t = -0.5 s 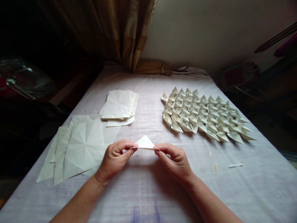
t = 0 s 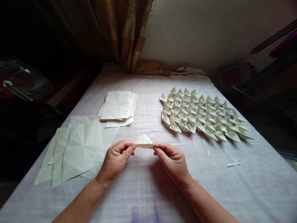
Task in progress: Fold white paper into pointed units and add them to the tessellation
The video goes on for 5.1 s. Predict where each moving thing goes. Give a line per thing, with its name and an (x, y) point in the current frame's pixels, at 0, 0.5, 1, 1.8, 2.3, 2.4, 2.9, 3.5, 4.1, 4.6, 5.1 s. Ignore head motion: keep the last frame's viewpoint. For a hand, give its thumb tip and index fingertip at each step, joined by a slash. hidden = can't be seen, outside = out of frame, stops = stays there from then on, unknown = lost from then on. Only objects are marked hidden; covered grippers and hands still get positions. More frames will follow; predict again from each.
left hand: (135, 146)/(137, 147) (136, 146)/(133, 142) (136, 147)/(132, 146) (134, 148)/(133, 149) (135, 146)/(134, 149) (135, 147)/(134, 150) (134, 147)/(133, 150) (135, 149)/(135, 150) (135, 146)/(132, 147) (135, 143)/(130, 143) (138, 146)/(134, 145)
right hand: (154, 148)/(152, 146) (154, 149)/(158, 145) (155, 146)/(159, 149) (155, 146)/(160, 147) (155, 147)/(156, 147) (155, 147)/(155, 145) (154, 148)/(152, 144) (153, 145)/(152, 147) stops

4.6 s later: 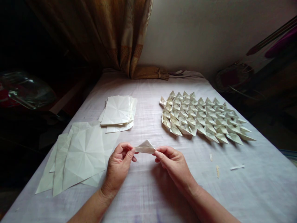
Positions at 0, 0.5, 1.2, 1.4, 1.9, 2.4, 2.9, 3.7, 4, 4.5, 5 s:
small folded white paper: (146, 147) (147, 147) (146, 150) (146, 150) (145, 153) (145, 158) (146, 159) (144, 160) (144, 160) (144, 160) (146, 156)
left hand: (135, 148)/(131, 148) (138, 150)/(135, 150) (138, 152)/(134, 150) (140, 155)/(138, 152) (141, 158)/(140, 151) (140, 155)/(136, 153) (140, 157)/(138, 151) (138, 157)/(135, 153) (140, 158)/(134, 155) (139, 157)/(134, 155) (138, 152)/(136, 154)
right hand: (153, 151)/(154, 154) (155, 151)/(154, 152) (152, 153)/(155, 149) (152, 154)/(154, 154) (154, 155)/(152, 152) (152, 155)/(153, 155) (152, 156)/(155, 156) (151, 158)/(154, 158) (151, 158)/(153, 159) (152, 157)/(152, 158) (154, 151)/(152, 153)

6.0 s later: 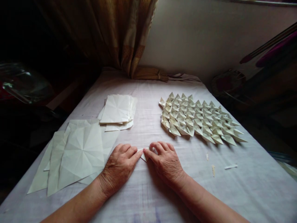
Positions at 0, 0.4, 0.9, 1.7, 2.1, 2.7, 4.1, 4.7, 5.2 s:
small folded white paper: (143, 154) (143, 154) (144, 154) (146, 154) (147, 155) (146, 155) (148, 146) (145, 143) (141, 140)
left hand: (139, 157)/(143, 152) (132, 155)/(136, 147) (134, 151)/(135, 153) (136, 149)/(140, 149) (144, 151)/(145, 154) (136, 150)/(140, 150) (137, 147)/(138, 145) (137, 147)/(138, 143) (132, 147)/(135, 139)
right hand: (148, 153)/(144, 150) (153, 151)/(146, 148) (154, 151)/(147, 149) (161, 147)/(156, 144) (158, 148)/(157, 148) (155, 147)/(155, 150) (159, 149)/(155, 149) (155, 148)/(152, 144) (151, 143)/(147, 141)

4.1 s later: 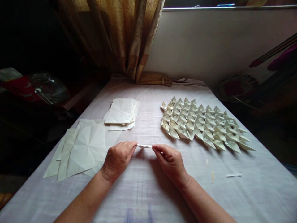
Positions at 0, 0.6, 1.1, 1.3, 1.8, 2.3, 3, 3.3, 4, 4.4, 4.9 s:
small folded white paper: (145, 146) (144, 143) (140, 141) (138, 140) (139, 139) (136, 141) (137, 145) (137, 146) (137, 146) (137, 148) (139, 146)
left hand: (135, 146)/(137, 145) (135, 147)/(137, 143) (131, 146)/(135, 139) (131, 145)/(134, 140) (132, 142)/(134, 140) (135, 145)/(138, 148) (135, 147)/(138, 146) (135, 147)/(138, 146) (137, 146)/(138, 149) (139, 148)/(139, 152) (137, 147)/(136, 148)
right hand: (155, 149)/(152, 149) (152, 148)/(150, 145) (148, 144)/(145, 141) (146, 143)/(142, 141) (144, 144)/(143, 140) (140, 146)/(134, 144) (147, 140)/(144, 138) (140, 144)/(139, 151) (140, 147)/(140, 154) (141, 143)/(142, 150) (143, 141)/(143, 140)

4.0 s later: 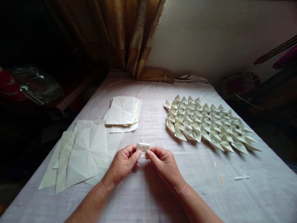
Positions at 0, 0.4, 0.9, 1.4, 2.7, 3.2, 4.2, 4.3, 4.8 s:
small folded white paper: (143, 150) (144, 153) (146, 150) (142, 156) (148, 157) (150, 154) stops
left hand: (144, 151)/(144, 152) (147, 154)/(146, 156) (144, 152)/(143, 152) (143, 152)/(142, 156) (146, 156)/(147, 159) (143, 156)/(144, 154) (145, 159)/(149, 152) (145, 159)/(148, 153) (146, 160)/(148, 159)
right hand: (147, 151)/(147, 159) (148, 147)/(149, 155) (151, 145)/(149, 143) (150, 150)/(149, 156) (150, 150)/(151, 155) (153, 147)/(154, 152) (154, 148)/(150, 147) (154, 148)/(149, 146) (155, 149)/(148, 145)

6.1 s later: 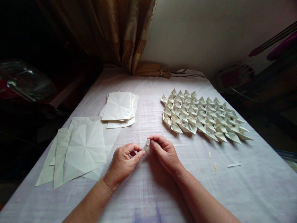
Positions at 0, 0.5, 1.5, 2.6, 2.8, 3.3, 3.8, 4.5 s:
left hand: (143, 152)/(143, 154) (140, 150)/(139, 154) (146, 164)/(148, 148) (148, 164)/(151, 153) (148, 163)/(151, 152) (148, 163)/(150, 153) (147, 160)/(150, 155) (151, 156)/(148, 148)
right hand: (150, 141)/(148, 140) (148, 142)/(145, 141) (148, 138)/(150, 131) (154, 145)/(154, 135) (152, 146)/(153, 134) (156, 154)/(152, 145) (151, 147)/(145, 140) (153, 147)/(150, 139)

